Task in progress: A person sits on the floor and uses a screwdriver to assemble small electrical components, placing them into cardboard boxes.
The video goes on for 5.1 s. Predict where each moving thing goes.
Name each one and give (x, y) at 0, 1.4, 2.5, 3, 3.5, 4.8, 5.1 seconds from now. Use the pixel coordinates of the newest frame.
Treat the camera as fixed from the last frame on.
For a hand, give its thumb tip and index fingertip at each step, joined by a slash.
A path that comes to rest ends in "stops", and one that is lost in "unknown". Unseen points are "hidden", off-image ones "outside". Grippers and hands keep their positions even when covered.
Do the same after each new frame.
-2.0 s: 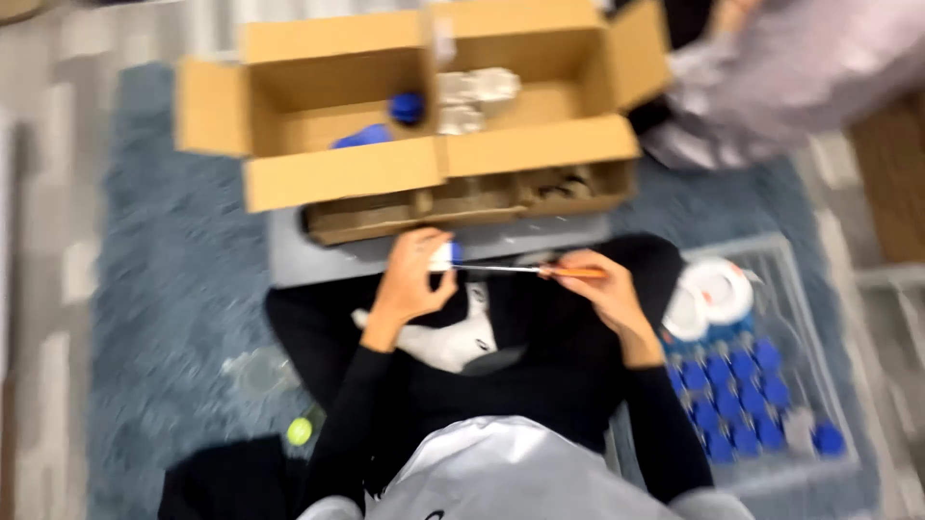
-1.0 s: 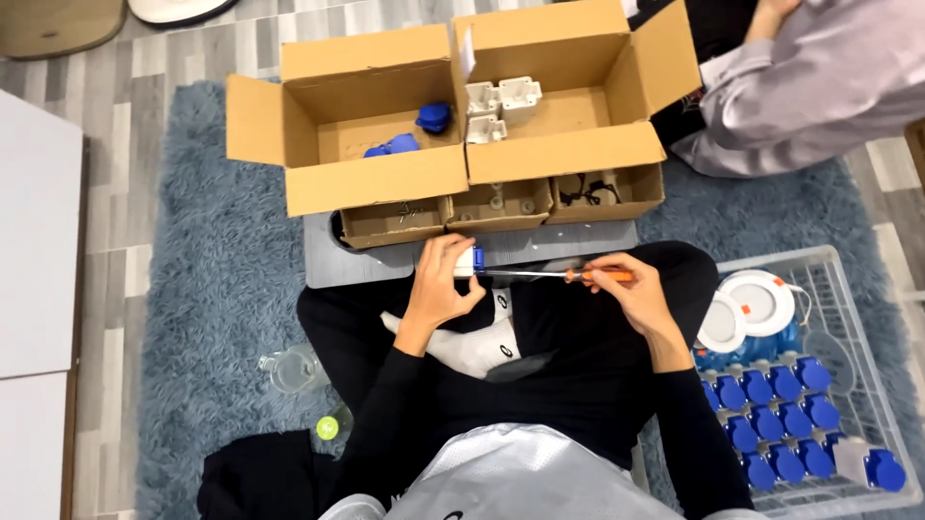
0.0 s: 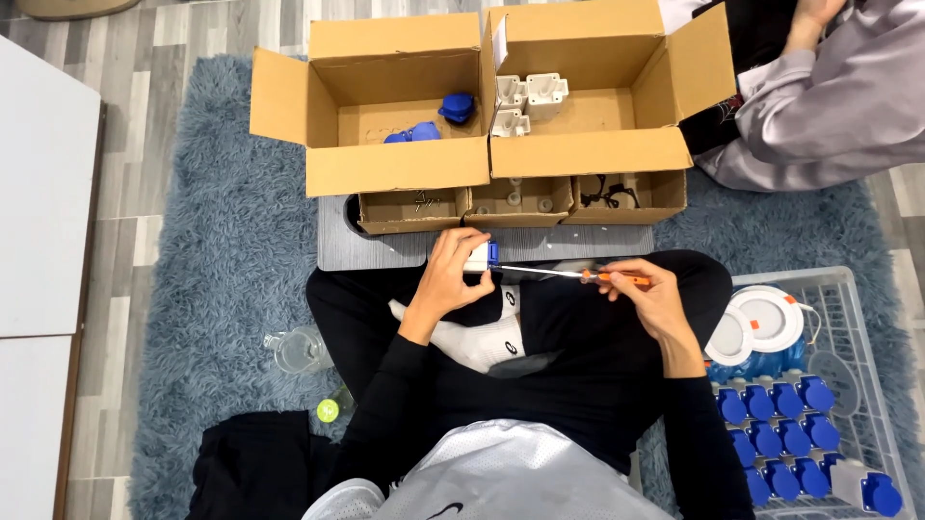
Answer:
left hand: (487, 271)/(490, 235) (494, 258)/(500, 253) (486, 266)/(486, 225) (487, 269)/(497, 254) stops
right hand: (611, 276)/(608, 266) (622, 277)/(615, 270) (628, 268)/(618, 256) (629, 267)/(618, 261) (627, 268)/(618, 262) (616, 265)/(604, 263) (608, 274)/(603, 261)

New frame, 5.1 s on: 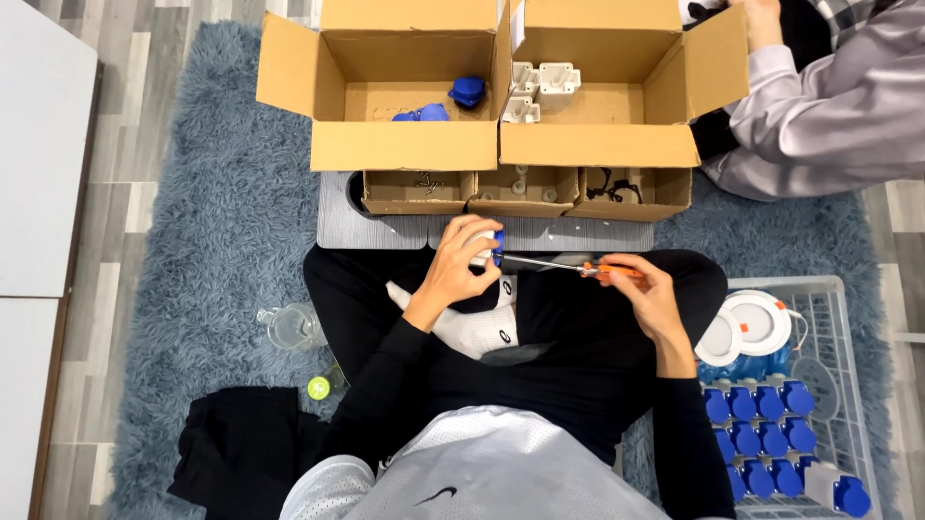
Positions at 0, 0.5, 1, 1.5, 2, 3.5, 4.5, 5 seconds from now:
orange-handled screwdriver: (575, 267) (576, 269) (578, 272) (583, 270) (580, 273) (584, 273) (589, 270) (598, 267)
left hand: (491, 259)/(498, 248) (492, 259)/(498, 249) (495, 262)/(499, 249) (497, 262)/(500, 250) (497, 267)/(500, 253) (500, 257)/(501, 244) (494, 243)/(500, 242) (450, 213)/(445, 213)
right hand: (612, 273)/(607, 260) (607, 269)/(602, 262) (613, 278)/(610, 266) (616, 269)/(609, 262) (614, 270)/(607, 265) (616, 282)/(620, 269) (624, 284)/(628, 271) (630, 282)/(632, 266)

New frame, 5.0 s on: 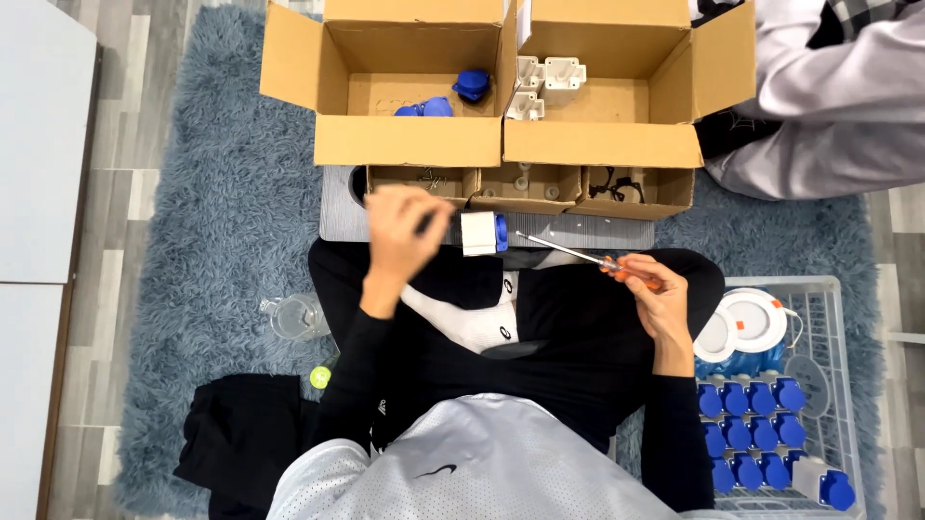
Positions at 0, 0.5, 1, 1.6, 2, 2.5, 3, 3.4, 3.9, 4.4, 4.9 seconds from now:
left hand: (448, 206)/(443, 206) (502, 244)/(498, 208) (500, 254)/(504, 235) (500, 252)/(501, 246) (501, 253)/(502, 244) (502, 254)/(504, 244) (503, 253)/(505, 245) (498, 252)/(505, 245) (494, 254)/(502, 245) (495, 254)/(502, 246) (502, 250)/(504, 242)

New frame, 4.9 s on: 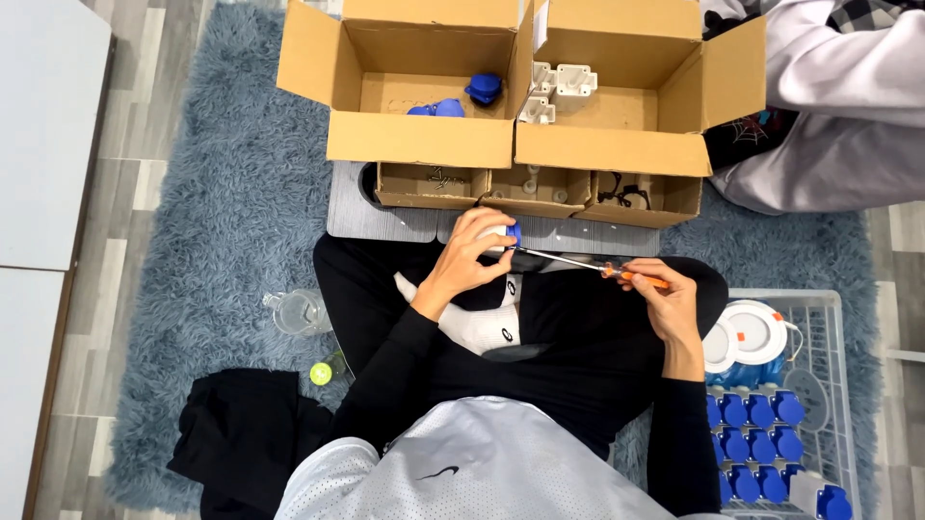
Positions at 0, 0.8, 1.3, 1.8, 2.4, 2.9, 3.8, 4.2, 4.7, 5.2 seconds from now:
left hand: (511, 250)/(514, 243) (470, 207)/(475, 209) (495, 241)/(493, 219) (509, 252)/(516, 221) (515, 256)/(512, 247) (512, 254)/(513, 245) (507, 256)/(516, 248) (506, 257)/(514, 250) (513, 253)/(518, 242) (499, 240)/(507, 237)
right hand: (634, 274)/(631, 266) (648, 275)/(640, 267) (645, 278)/(639, 260) (651, 271)/(639, 258) (647, 275)/(634, 266) (635, 272)/(623, 261) (621, 278)/(624, 263) (625, 273)/(619, 266) (635, 281)/(630, 272) (645, 292)/(638, 282)

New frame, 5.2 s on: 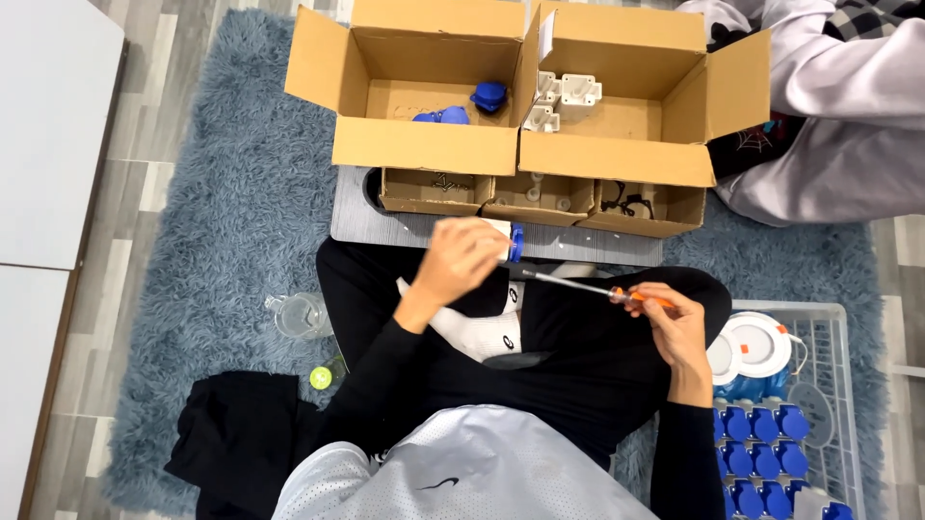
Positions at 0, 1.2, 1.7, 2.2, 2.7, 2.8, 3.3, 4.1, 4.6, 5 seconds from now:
orange-handled screwdriver: (600, 292) (490, 409) (499, 411) (499, 411) (499, 411) (499, 411) (499, 411) (514, 405) (549, 444) (543, 496)
blue socket cap with black insert: (516, 243) (507, 239) (488, 247) (510, 315) (477, 297) (472, 294) (464, 298) (465, 307) (461, 360) (449, 403)
left hand: (501, 247)/(508, 244) (490, 260)/(508, 247) (492, 263)/(500, 236) (521, 342)/(513, 310) (498, 318)/(477, 291) (491, 317)/(468, 288) (454, 299)/(458, 278) (441, 303)/(464, 287) (456, 349)/(466, 346) (463, 395)/(462, 393)
right hand: (645, 301)/(638, 291) (512, 409)/(511, 394) (513, 383)/(508, 366) (533, 302)/(523, 288) (596, 268)/(585, 269) (642, 247)/(629, 248) (619, 283)/(618, 283) (539, 413)/(534, 406) (565, 421)/(563, 405) (563, 444)/(564, 430)

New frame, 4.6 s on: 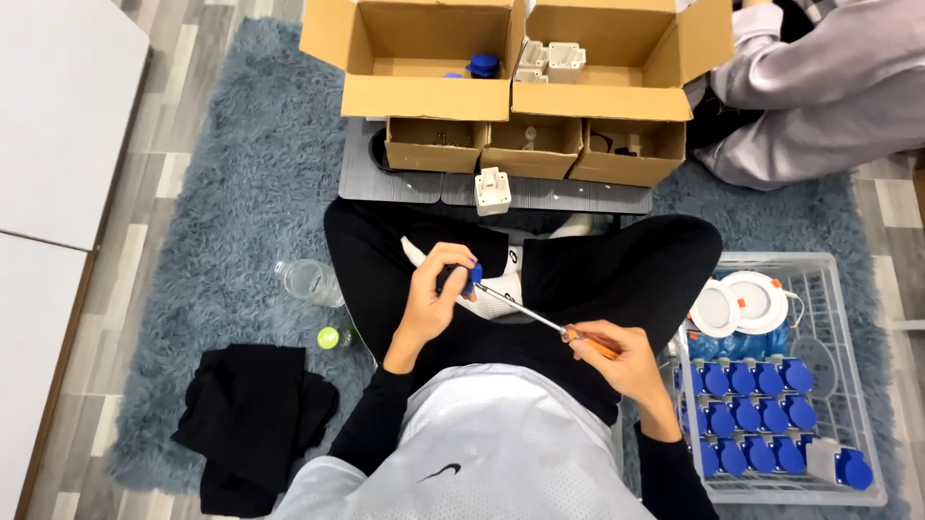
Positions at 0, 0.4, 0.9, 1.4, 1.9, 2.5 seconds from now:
orange-handled screwdriver: (551, 324) (546, 350) (540, 349) (523, 342) (522, 333) (520, 342)
blue socket cap with black insert: (468, 277) (459, 303) (454, 306) (451, 299) stops
left hand: (464, 267)/(473, 267) (471, 294)/(470, 295) (467, 288)/(467, 298) (467, 278)/(466, 295) (461, 271)/(461, 290) (461, 271)/(460, 289)
right hand: (569, 344)/(566, 329) (567, 354)/(567, 340) (557, 353)/(557, 338) (547, 351)/(538, 343) (539, 351)/(538, 335) (540, 353)/(531, 338)

